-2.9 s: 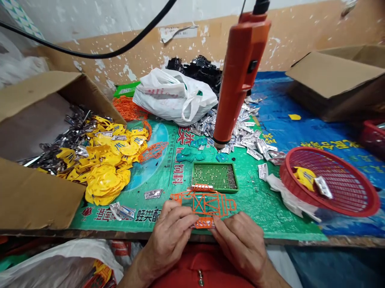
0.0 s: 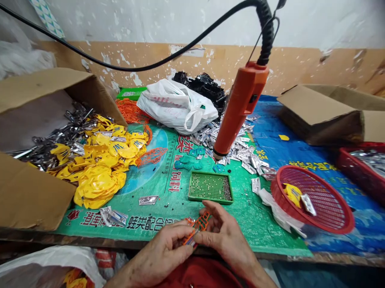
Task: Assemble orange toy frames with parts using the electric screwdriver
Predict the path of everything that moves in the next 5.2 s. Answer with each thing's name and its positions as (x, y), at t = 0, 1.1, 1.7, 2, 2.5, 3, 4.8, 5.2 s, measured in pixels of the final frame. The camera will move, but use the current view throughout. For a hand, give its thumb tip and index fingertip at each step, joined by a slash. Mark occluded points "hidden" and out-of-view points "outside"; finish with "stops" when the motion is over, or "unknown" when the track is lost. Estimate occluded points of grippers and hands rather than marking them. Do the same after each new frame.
orange toy frame with silver parts: (199, 224) (188, 231) (195, 229) (194, 228) (196, 227) (195, 227) (196, 236) (196, 237)
orange electric screwdriver: (239, 110) (245, 113) (250, 144) (251, 144) (249, 145) (281, 142) (281, 176) (287, 180)
left hand: (193, 243)/(207, 249) (198, 221)/(201, 233) (203, 221)/(202, 234) (203, 220)/(201, 234) (203, 220)/(203, 233) (206, 219)/(206, 231) (208, 227)/(211, 233) (207, 231)/(209, 234)
right hand: (195, 235)/(202, 202) (209, 146)/(218, 140) (217, 158)/(224, 157) (217, 158)/(223, 158) (216, 160)/(223, 159) (229, 165)/(238, 162) (206, 214)/(215, 180) (209, 217)/(216, 196)

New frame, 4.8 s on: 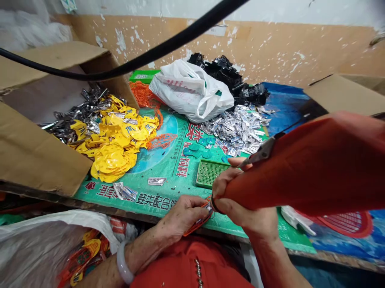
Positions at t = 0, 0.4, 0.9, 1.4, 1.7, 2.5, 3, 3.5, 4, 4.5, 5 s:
orange toy frame with silver parts: (200, 218) (201, 218) (205, 212) (205, 206) (206, 205) (202, 204) (202, 203) (202, 201) (202, 202) (200, 204) (204, 205)
orange electric screwdriver: (304, 168) (317, 176) (313, 133) (274, 133) (270, 134) (273, 133) (292, 197) (271, 198) (271, 201) (268, 216) (276, 215)
left hand: (213, 211)/(215, 217) (212, 214)/(213, 218) (214, 211)/(212, 217) (210, 210)/(214, 201) (210, 212)/(215, 205) (205, 220)/(208, 221) (206, 219)/(211, 211) (209, 216)/(210, 209) (209, 216)/(210, 210) (208, 217)/(212, 217) (206, 224)/(213, 215)
right hand: (216, 197)/(230, 165) (219, 200)/(228, 181) (241, 158)/(249, 155) (233, 147)/(239, 147) (232, 147)/(237, 147) (234, 146)/(241, 146) (267, 213)/(282, 149) (247, 214)/(264, 157) (238, 214)/(254, 159) (216, 215)/(237, 179) (233, 218)/(262, 166)

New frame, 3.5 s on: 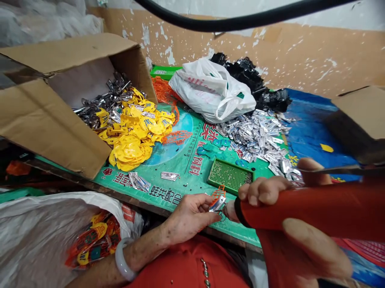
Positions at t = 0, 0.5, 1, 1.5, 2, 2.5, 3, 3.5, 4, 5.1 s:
orange toy frame with silver parts: (217, 202) (217, 203) (216, 204) (220, 206) (218, 215) (218, 210) (217, 212) (217, 221) (221, 226) (232, 212)
orange electric screwdriver: (316, 208) (318, 211) (322, 227) (331, 227) (352, 149) (315, 82) stops
left hand: (225, 217)/(224, 211) (225, 218)/(224, 212) (224, 218)/(227, 219) (222, 225)/(228, 217) (218, 213)/(222, 202) (208, 199)/(216, 191) (209, 198)/(218, 193) (212, 197)/(220, 200) (215, 203)/(219, 201) (220, 229)/(231, 229)
right hand: (289, 221)/(309, 164) (278, 219)/(296, 165) (250, 217)/(277, 183) (272, 223)/(310, 173) (271, 169)/(280, 167) (251, 188)/(247, 175) (233, 188)/(227, 176) (233, 196)/(228, 182) (239, 208)/(238, 187) (249, 241)/(229, 237)

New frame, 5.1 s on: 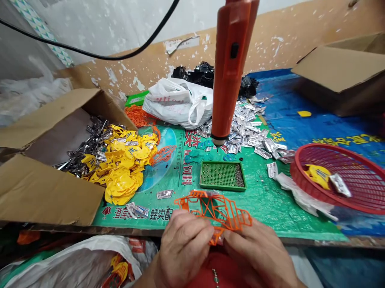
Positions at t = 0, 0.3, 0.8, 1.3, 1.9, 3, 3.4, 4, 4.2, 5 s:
orange toy frame with silver parts: (214, 214) (217, 211) (220, 212) (219, 216) (216, 214) (218, 219) (218, 218) (224, 220) (225, 220) (222, 218)
left hand: (206, 235)/(214, 232) (210, 230)/(221, 226) (213, 232)/(225, 226) (216, 243)/(225, 230) (212, 243)/(223, 232) (218, 255)/(225, 242) (219, 252)/(225, 240) (221, 254)/(229, 241) (220, 250)/(228, 237) (220, 246)/(230, 240)
right hand: (230, 238)/(218, 240) (235, 234)/(222, 235) (238, 234)/(225, 237) (234, 238)/(225, 246) (232, 240)/(221, 242) unknown

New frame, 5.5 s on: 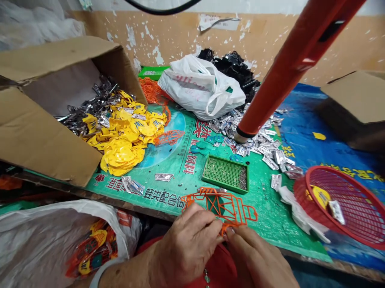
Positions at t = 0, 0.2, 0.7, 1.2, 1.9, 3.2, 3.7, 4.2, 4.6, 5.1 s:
orange toy frame with silver parts: (220, 208) (220, 208) (217, 209) (215, 210) (214, 208) (214, 215) (209, 222) (203, 230) (212, 227) (214, 226)
left hand: (220, 236)/(228, 233) (219, 237)/(226, 237) (217, 237)/(218, 244) (210, 236)/(215, 245) (211, 233)/(218, 237) (211, 241)/(212, 243) unknown
right hand: (237, 247)/(225, 234) (238, 244)/(223, 233) (239, 245)/(220, 231) (235, 244)/(222, 235) (229, 242)/(218, 233) (227, 245)/(215, 237) unknown

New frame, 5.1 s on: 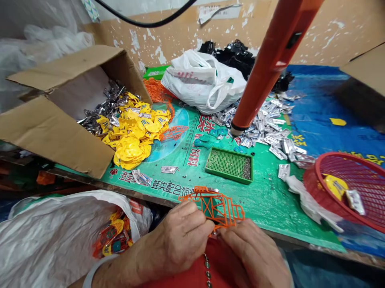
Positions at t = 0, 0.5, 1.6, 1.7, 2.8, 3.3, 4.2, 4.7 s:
orange toy frame with silver parts: (214, 210) (213, 209) (199, 216) (200, 215) (204, 215) stops
orange electric screwdriver: (272, 58) (272, 58) (265, 56) (273, 61) (258, 158) (260, 158) (251, 172) (255, 171)
left hand: (206, 229)/(214, 235) (207, 226)/(212, 235) (204, 206)/(200, 211) (206, 206)/(202, 208) (213, 203)/(212, 209) stops
right hand: (229, 242)/(217, 239) (221, 227)/(228, 203) (234, 81)/(248, 71) (231, 101)/(246, 89) (238, 164)/(262, 127) (241, 166)/(270, 129) (224, 176)/(240, 139) (223, 181)/(239, 150)

